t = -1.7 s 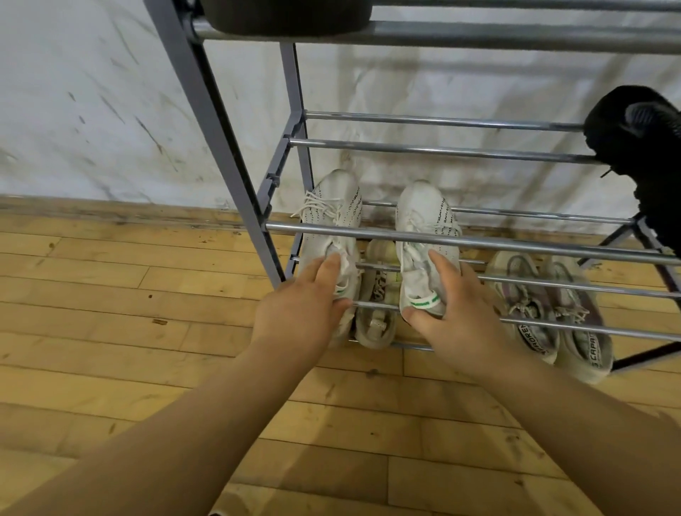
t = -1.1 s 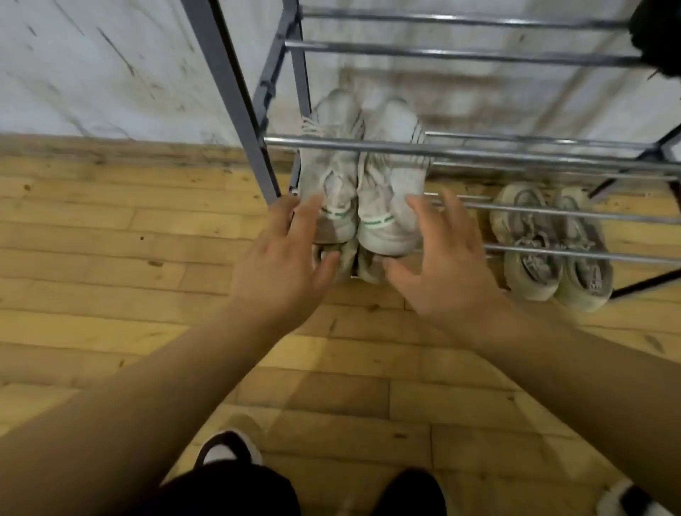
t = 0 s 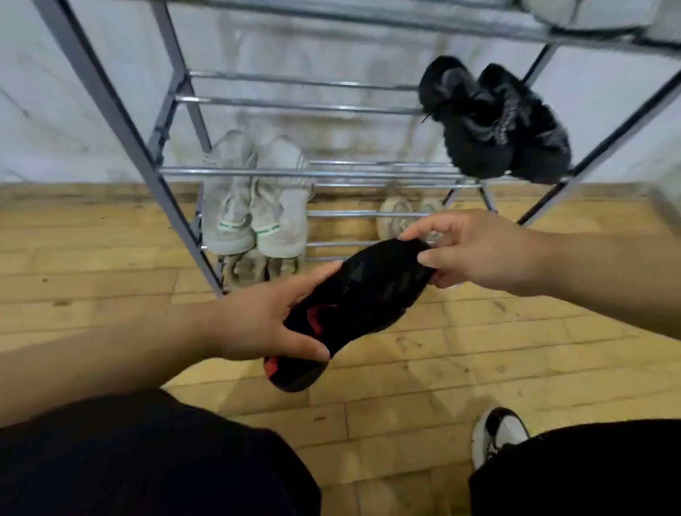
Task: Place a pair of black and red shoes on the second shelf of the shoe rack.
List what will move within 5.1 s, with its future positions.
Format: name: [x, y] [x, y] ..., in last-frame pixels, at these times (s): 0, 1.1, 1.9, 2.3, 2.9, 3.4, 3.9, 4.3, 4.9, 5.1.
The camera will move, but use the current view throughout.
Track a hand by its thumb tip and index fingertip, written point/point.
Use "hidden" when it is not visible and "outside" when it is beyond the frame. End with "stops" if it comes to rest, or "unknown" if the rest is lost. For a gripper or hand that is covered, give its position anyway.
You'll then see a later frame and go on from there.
black shoe with red heel tab: [351, 303] outside outside hidden outside outside hidden [416, 296] [442, 240] [339, 176]
left hand: [331, 353]/[344, 257] outside outside unknown
right hand: [421, 258]/[401, 246] outside unknown

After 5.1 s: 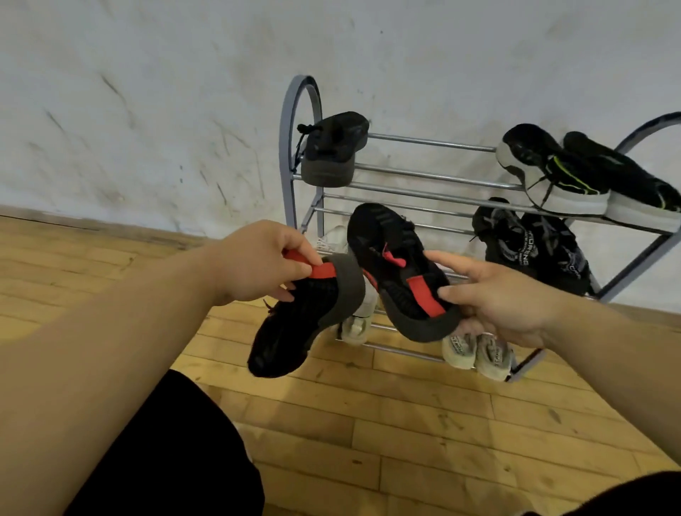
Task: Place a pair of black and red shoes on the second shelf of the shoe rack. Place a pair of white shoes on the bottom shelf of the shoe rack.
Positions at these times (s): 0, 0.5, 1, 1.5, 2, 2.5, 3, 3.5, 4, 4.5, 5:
black shoe with red heel tab: [399, 269] [337, 214] [329, 215] [329, 215] [329, 215] [330, 219] stops
black shoe with red heel tab: [306, 314] [263, 296] [281, 292] [387, 342] [417, 272] [409, 234] [379, 227] stops
left hand: [307, 269]/[322, 269] [287, 257]/[301, 255] [290, 256]/[304, 254] [401, 283]/[414, 262] [334, 261]/[329, 224] [339, 252]/[327, 214] [319, 249]/[319, 220] [320, 249]/[319, 219] [394, 268]/[391, 233] outside outside
right hand: [439, 294]/[419, 255] [343, 232]/[353, 206] [339, 228]/[344, 218] [438, 315]/[414, 288] [507, 310]/[479, 260] [417, 257]/[435, 227] [365, 266]/[390, 222] [357, 259]/[383, 225] [441, 313]/[445, 279] outside outside

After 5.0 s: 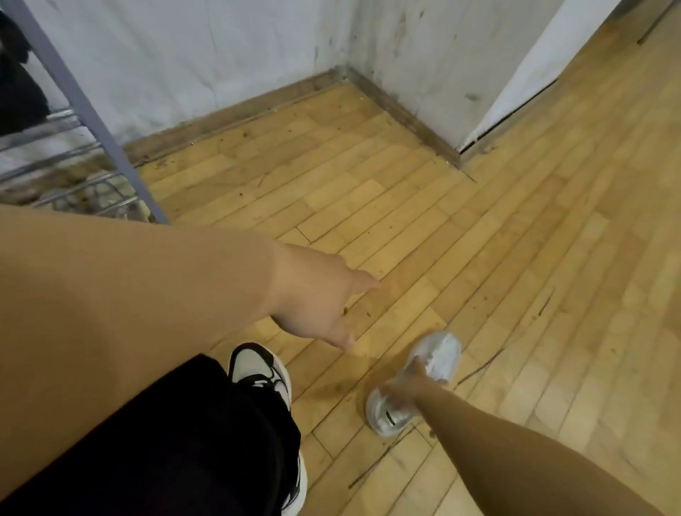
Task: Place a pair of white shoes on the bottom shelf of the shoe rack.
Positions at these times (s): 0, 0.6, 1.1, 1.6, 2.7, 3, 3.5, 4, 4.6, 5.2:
white knit shoe: [417, 381] [261, 304] hidden hidden hidden hidden outside [3, 177] [14, 184] [34, 175]
left hand: [361, 336]/[382, 270] [203, 224]/[214, 147] unknown
right hand: [382, 379]/[420, 358] [279, 288]/[273, 257] outside outside unknown

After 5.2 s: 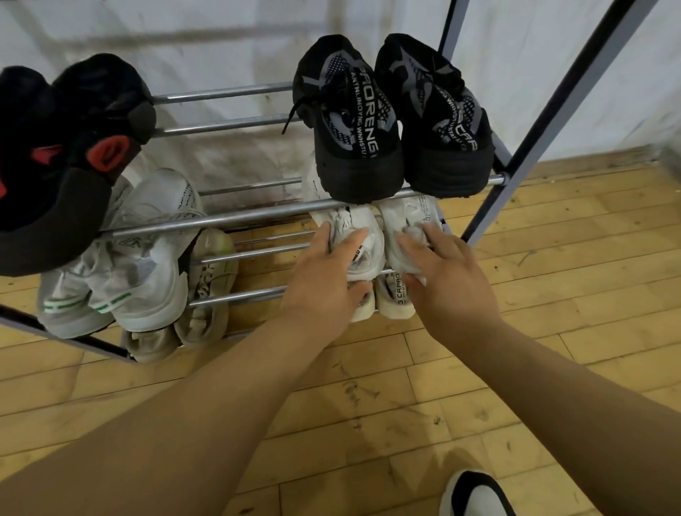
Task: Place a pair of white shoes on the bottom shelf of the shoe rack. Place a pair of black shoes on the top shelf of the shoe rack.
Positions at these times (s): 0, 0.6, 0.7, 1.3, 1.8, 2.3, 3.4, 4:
white knit shoe: [413, 229] [311, 323] [311, 323] [311, 323] [311, 323] [311, 323] [311, 323] hidden
left hand: [367, 282]/[362, 224] outside/[21, 380] outside outside outside unknown
right hand: [410, 274]/[404, 231] [188, 486]/[147, 362] outside outside outside unknown

